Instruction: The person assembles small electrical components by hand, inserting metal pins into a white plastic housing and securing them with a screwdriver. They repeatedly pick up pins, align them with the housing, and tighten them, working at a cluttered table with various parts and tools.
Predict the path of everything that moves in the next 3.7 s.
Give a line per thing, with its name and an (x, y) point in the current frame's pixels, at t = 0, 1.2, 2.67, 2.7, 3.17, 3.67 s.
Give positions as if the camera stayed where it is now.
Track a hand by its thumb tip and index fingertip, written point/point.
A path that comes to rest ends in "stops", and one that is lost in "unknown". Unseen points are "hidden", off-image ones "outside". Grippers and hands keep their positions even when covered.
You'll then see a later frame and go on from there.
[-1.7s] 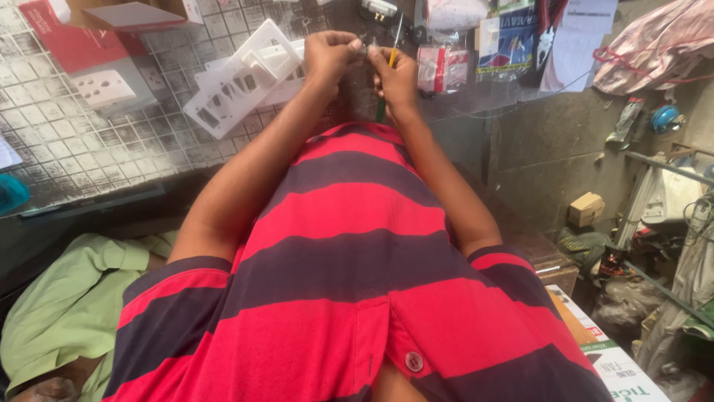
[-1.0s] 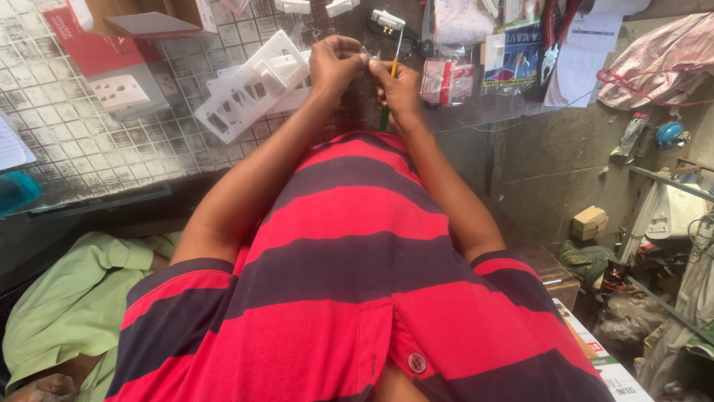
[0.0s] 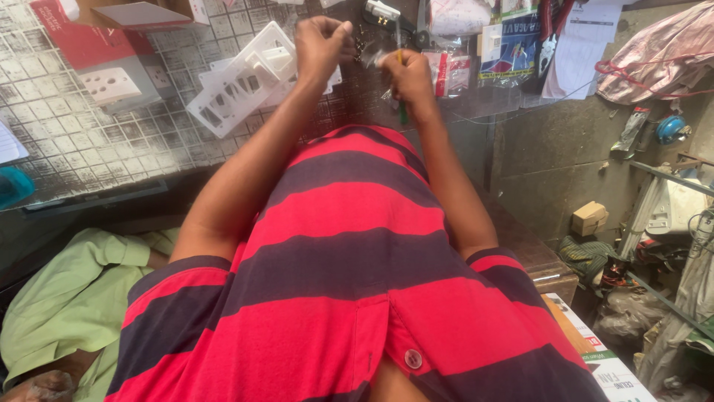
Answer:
green and yellow screwdriver: (400, 76) (436, 26) stops
left hand: (352, 15)/(350, 22) (350, 60)/(350, 77) (337, 29)/(347, 29) (335, 27)/(348, 28) (265, 3)/outside (273, 11)/outside
right hand: (380, 54)/(380, 61) (353, 76)/(354, 75) (360, 14)/(369, 14) (361, 9)/(367, 10) (335, 82)/(331, 67) (343, 67)/(342, 61)

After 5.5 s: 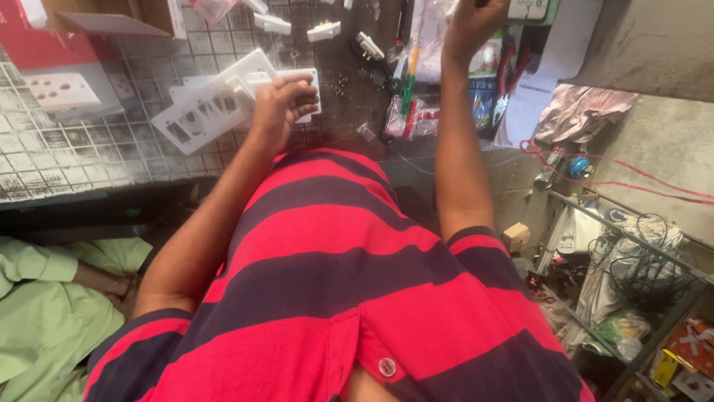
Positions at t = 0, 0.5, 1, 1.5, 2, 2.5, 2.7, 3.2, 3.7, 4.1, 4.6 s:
left hand: (301, 83)/(310, 77) (300, 86)/(307, 79) (299, 71)/(313, 66) (323, 8)/(346, 30) (310, 8)/(330, 19) (322, 47)/(326, 35) (333, 56)/(332, 41) (334, 65)/(331, 56) (290, 20)/(324, 16) (335, 71)/(334, 50) (350, 62)/(346, 51)

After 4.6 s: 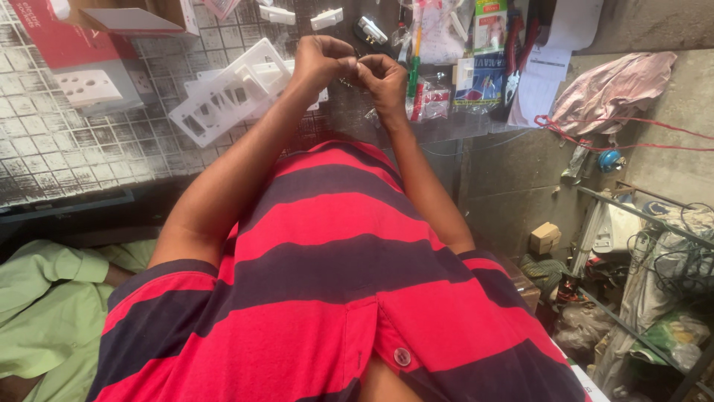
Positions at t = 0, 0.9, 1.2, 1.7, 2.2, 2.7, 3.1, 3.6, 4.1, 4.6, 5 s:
left hand: (357, 57)/(353, 47) (348, 59)/(345, 47) (341, 51)/(339, 49) (343, 54)/(348, 23) (340, 37)/(341, 26) (333, 38)/(335, 30) (316, 34)/(322, 21) (335, 45)/(336, 36) (273, 15)/(316, 11) (280, 26)/(323, 22) (319, 38)/(332, 31)
right hand: (355, 60)/(355, 57) (347, 68)/(350, 60) (341, 66)/(342, 65) (335, 65)/(335, 64) (359, 61)/(355, 52) (359, 45)/(349, 28) (346, 79)/(351, 71) (346, 73)/(348, 73) (319, 100)/(319, 96) (326, 90)/(329, 87) (332, 79)/(344, 72)

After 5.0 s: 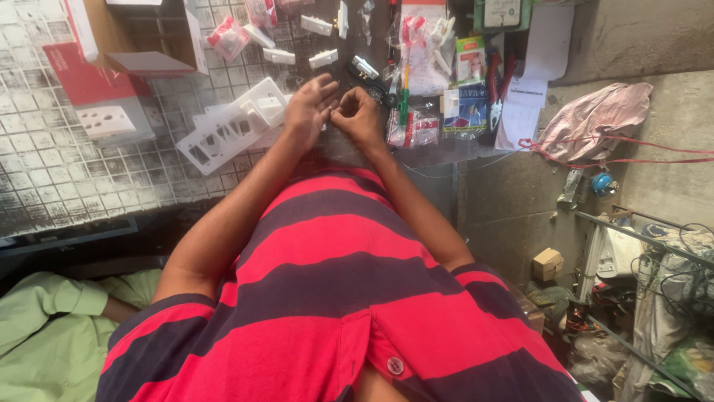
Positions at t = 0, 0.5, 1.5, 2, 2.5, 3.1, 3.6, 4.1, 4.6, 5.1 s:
left hand: (317, 77)/(330, 70) (339, 91)/(337, 86) (312, 68)/(317, 66) (324, 80)/(328, 78) (331, 103)/(329, 100) (290, 58)/(322, 57) (333, 91)/(338, 72) (331, 77)/(325, 71) (321, 100)/(320, 90) (321, 128)/(326, 121)
right hand: (330, 112)/(341, 106) (335, 102)/(346, 95) (340, 103)/(343, 96) (348, 105)/(347, 97) (335, 111)/(334, 107) (317, 128)/(318, 127) (335, 100)/(338, 98) (340, 91)/(342, 90) (330, 112)/(333, 111) (336, 124)/(329, 130)

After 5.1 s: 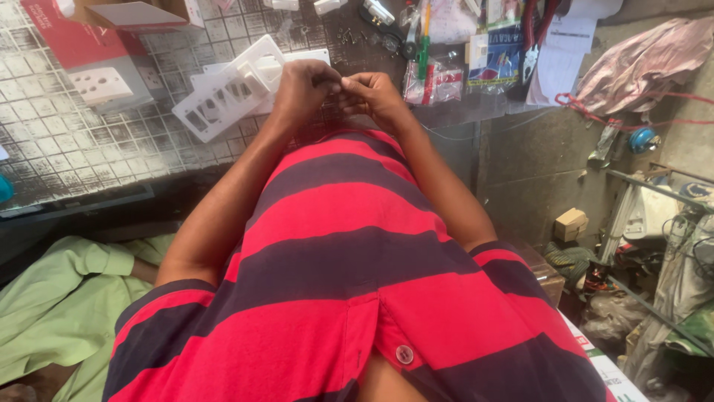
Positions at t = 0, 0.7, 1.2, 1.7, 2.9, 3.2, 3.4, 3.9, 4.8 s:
white switch module: (330, 4) (330, 4) (330, 4) (330, 4) (330, 4) (330, 4) (330, 4) (330, 4) outside
left hand: (332, 84)/(337, 77) (301, 13)/(322, 5) (339, 39)/(339, 31) (323, 29)/(340, 4) (346, 53)/(350, 46) (324, 26)/(347, 35) (327, 31)/(339, 13) (340, 39)/(345, 26) outside
right hand: (347, 79)/(340, 86) (322, 90)/(323, 87) (345, 55)/(347, 51) (389, 62)/(397, 56) (347, 77)/(349, 73) (342, 82)/(343, 82) (340, 75)/(343, 80) (350, 61)/(353, 57) outside

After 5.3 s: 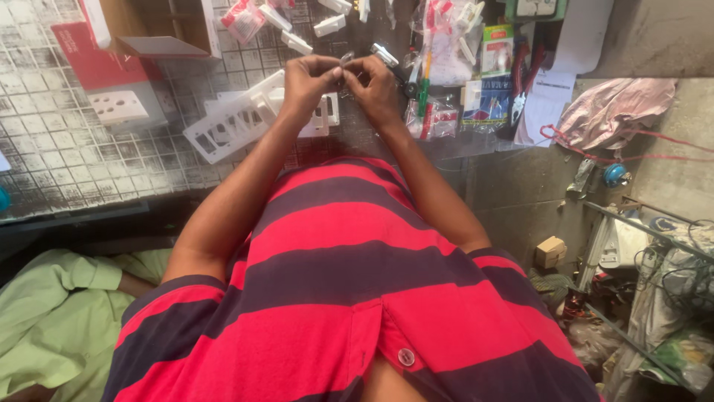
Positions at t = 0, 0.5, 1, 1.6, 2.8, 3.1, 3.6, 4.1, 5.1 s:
small clear plastic screw packet: (384, 135) (384, 135) (384, 135) (384, 135) (384, 135) (384, 135) (384, 135) (379, 132) (308, 80)
left hand: (340, 67)/(342, 62) (341, 76)/(329, 44) (339, 93)/(338, 83) (346, 74)/(346, 69) (349, 89)/(348, 88) (345, 64)/(348, 60) (236, 104)/(229, 91) (256, 124)/(248, 105) (315, 76)/(317, 67)
right hand: (345, 74)/(347, 71) (345, 90)/(337, 76) (342, 102)/(344, 96) (343, 106)/(343, 106) (360, 107)/(364, 107) (363, 92)/(365, 86) (413, 93)/(412, 82) (380, 133)/(387, 127) (435, 74)/(439, 71)

